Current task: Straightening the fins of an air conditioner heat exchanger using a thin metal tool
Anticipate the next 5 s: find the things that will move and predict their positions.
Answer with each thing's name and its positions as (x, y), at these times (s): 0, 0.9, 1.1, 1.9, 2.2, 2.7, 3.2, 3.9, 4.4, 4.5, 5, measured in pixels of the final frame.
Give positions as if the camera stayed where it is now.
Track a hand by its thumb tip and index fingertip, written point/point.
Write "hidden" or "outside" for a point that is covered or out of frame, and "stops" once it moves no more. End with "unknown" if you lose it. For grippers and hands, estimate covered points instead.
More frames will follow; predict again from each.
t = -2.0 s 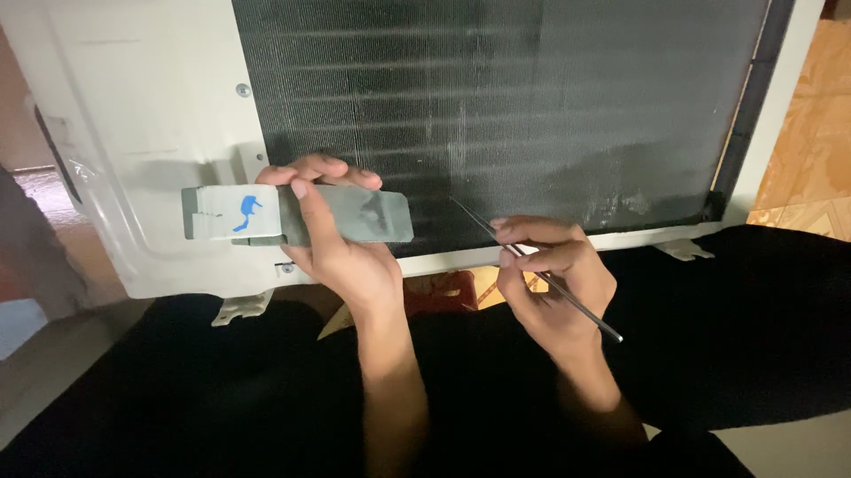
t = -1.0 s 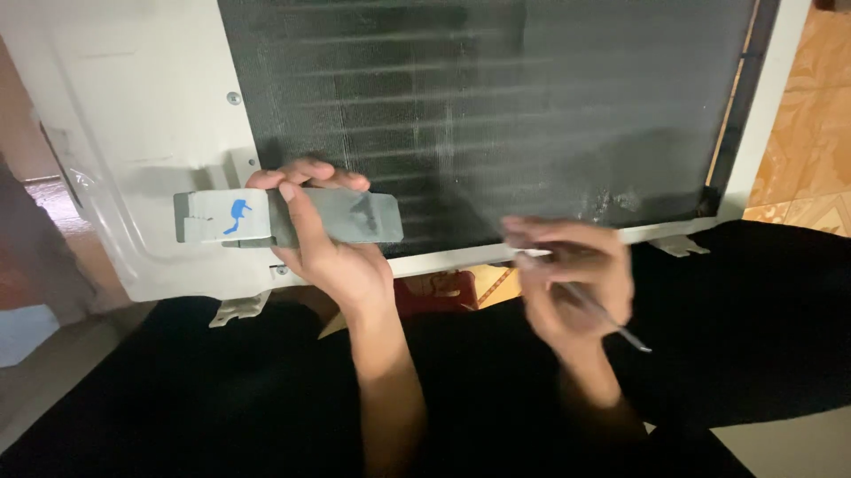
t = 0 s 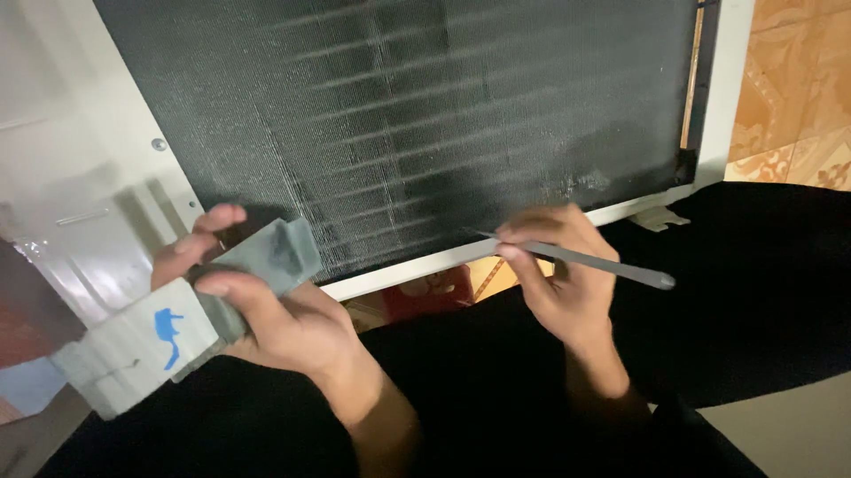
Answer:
metal tweezers: (574, 258) (534, 229) (534, 227) (530, 235) (524, 236) (520, 236) (547, 230) (470, 211) (365, 129) (340, 95) (319, 87)
metal plate with blue mark: (193, 313) (233, 269) (232, 266) (231, 266) (230, 266) (239, 264) (235, 270) (143, 351) (170, 299) (176, 297) (170, 299)
plain galvanized metal plate: (206, 349) (239, 287) (240, 282) (239, 282) (238, 282) (244, 282) (241, 288) hidden hidden hidden hidden
left hand: (206, 287)/(201, 240) (264, 245)/(187, 231) (263, 237)/(189, 230) (263, 237)/(196, 232) (261, 238)/(195, 235) (269, 239)/(207, 237) (266, 245)/(206, 246) (165, 320)/(83, 350) (183, 280)/(104, 301) (187, 277)/(104, 298) (187, 274)/(125, 284)
right hand: (497, 249)/(507, 237) (495, 221)/(518, 210) (497, 220)/(525, 212) (496, 225)/(518, 223) (493, 224)/(510, 224) (488, 224)/(508, 222) (507, 207)/(535, 214) (431, 219)/(450, 201) (347, 160)/(383, 124) (321, 155)/(319, 97) (332, 125)/(302, 95)

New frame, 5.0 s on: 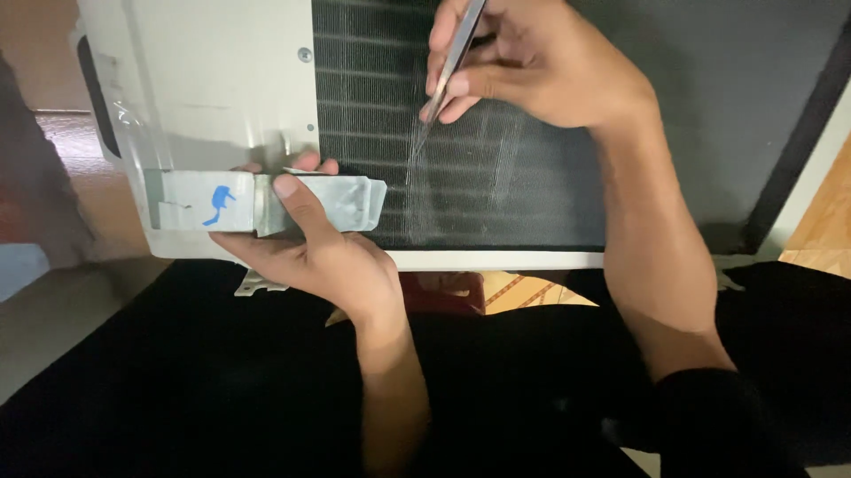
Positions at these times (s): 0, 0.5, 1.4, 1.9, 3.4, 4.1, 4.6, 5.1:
metal tweezers: (457, 50) (452, 54) (450, 68) (451, 68) (449, 71) (452, 64) (448, 57) (443, 66)
metal plate with blue mark: (261, 202) (268, 198) (273, 195) (276, 192) stops
left hand: (284, 183)/(227, 175) (293, 180)/(230, 173) (300, 177)/(238, 169) (302, 175)/(236, 167) (305, 174)/(242, 164) (305, 171)/(243, 162) (303, 168)/(235, 161) (301, 168)/(235, 163)
right hand: (452, 91)/(441, 53) (452, 82)/(441, 44) (448, 86)/(445, 61) (447, 90)/(444, 72) (444, 99)/(439, 70) (447, 100)/(447, 61) (438, 105)/(441, 68) (437, 119)/(437, 75)

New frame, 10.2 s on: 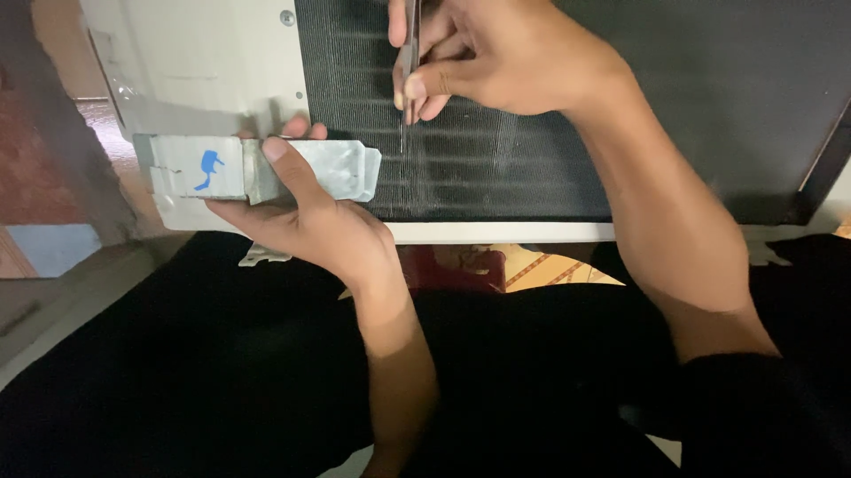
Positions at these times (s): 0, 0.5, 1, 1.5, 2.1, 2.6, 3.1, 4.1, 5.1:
metal tweezers: (412, 40) (412, 43) (411, 39) (403, 39) (686, 149) (591, 266) (558, 279) (563, 272) (581, 237)
metal plate with blue mark: (249, 169) (249, 168) (248, 167) (247, 166) (226, 175) (256, 176) (253, 164) (263, 141) (339, 129)
plain galvanized metal plate: hidden hidden hidden hidden hidden hidden (237, 201) (250, 187) (309, 148)
left hand: (275, 150)/(203, 143) (275, 150)/(201, 143) (274, 148)/(203, 146) (269, 148)/(200, 147) (241, 163)/(174, 163) (269, 166)/(194, 138) (248, 169)/(190, 134) (271, 149)/(240, 106) (330, 124)/(291, 90)
right hand: (412, 95)/(404, 46) (409, 92)/(405, 48) (409, 88)/(398, 39) (397, 86)/(390, 40) (674, 133)/(763, 103) (551, 253)/(574, 259) (524, 269)/(554, 273) (530, 258)/(541, 260) (555, 235)/(589, 243)

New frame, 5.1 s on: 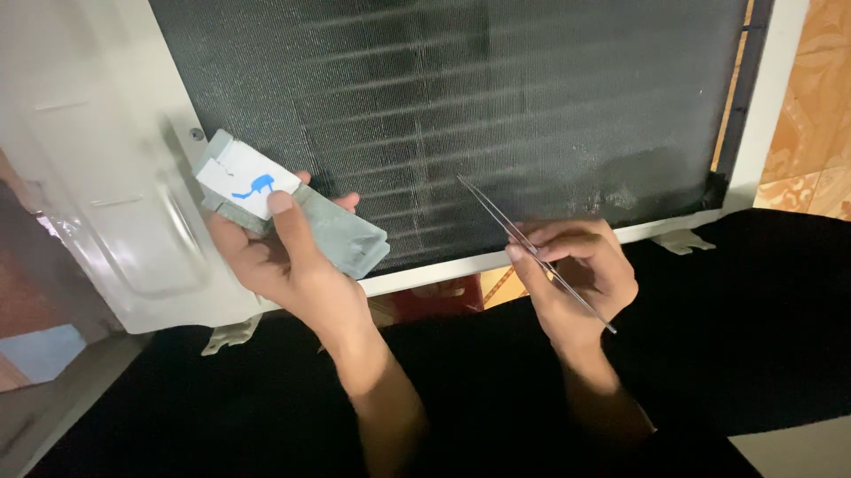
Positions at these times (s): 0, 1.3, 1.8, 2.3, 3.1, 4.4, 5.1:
metal tweezers: (536, 254) (530, 258) (476, 152) (315, 118) stops
metal plate with blue mark: (290, 199) (308, 187) (323, 162) (323, 161) (644, 158) (606, 211) (650, 309)
plain galvanized metal plate: (263, 223) (271, 205) (293, 196) (285, 180) (373, 201) (372, 145) (376, 146)
left hand: (281, 197)/(236, 171) (300, 186)/(235, 167) (333, 202)/(228, 153) (320, 176)/(224, 123) (340, 159)/(372, 140) (337, 123)/(386, 104) (347, 121)/(397, 105)
right hand: (513, 255)/(545, 257) (508, 255)/(528, 256) (499, 217)/(476, 186) (439, 243)/(404, 202) (537, 157)/(605, 102) (520, 189)/(536, 175) (563, 251)/(614, 229)

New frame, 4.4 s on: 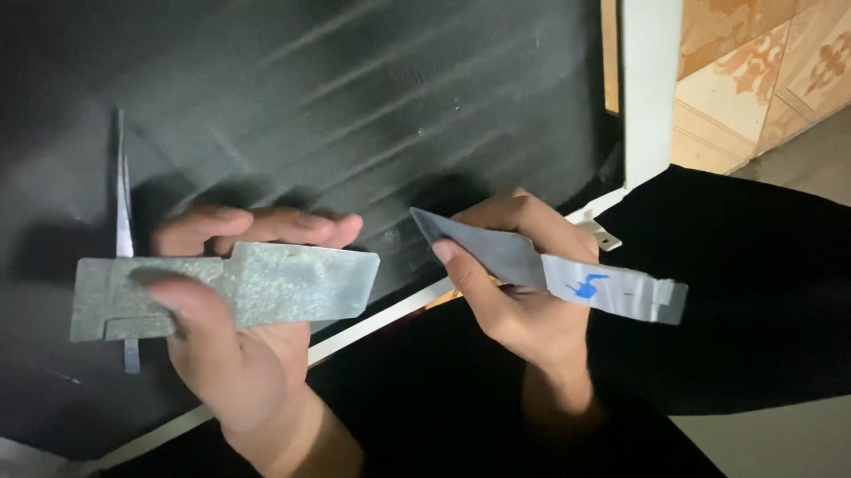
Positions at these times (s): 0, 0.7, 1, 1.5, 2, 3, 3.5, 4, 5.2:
metal plate with blue mark: (545, 271) (611, 394) (554, 359) (568, 269) (563, 234) (557, 234) (554, 234) (561, 230) (614, 254)
left hand: (154, 293)/(231, 213) (174, 275)/(250, 205) (185, 283)/(258, 210) (186, 279)/(257, 216) (196, 273)/(253, 219) (199, 270)/(255, 219) (204, 268)/(255, 215) (203, 266)/(254, 213) (194, 271)/(246, 217)
right hand: (443, 252)/(458, 236) (505, 313)/(558, 300) (479, 314)/(483, 284) (479, 271)/(486, 256) (477, 260)/(491, 253) (474, 259)/(491, 261) (470, 260)/(489, 263) (474, 258)/(487, 254) (503, 237)/(507, 232)

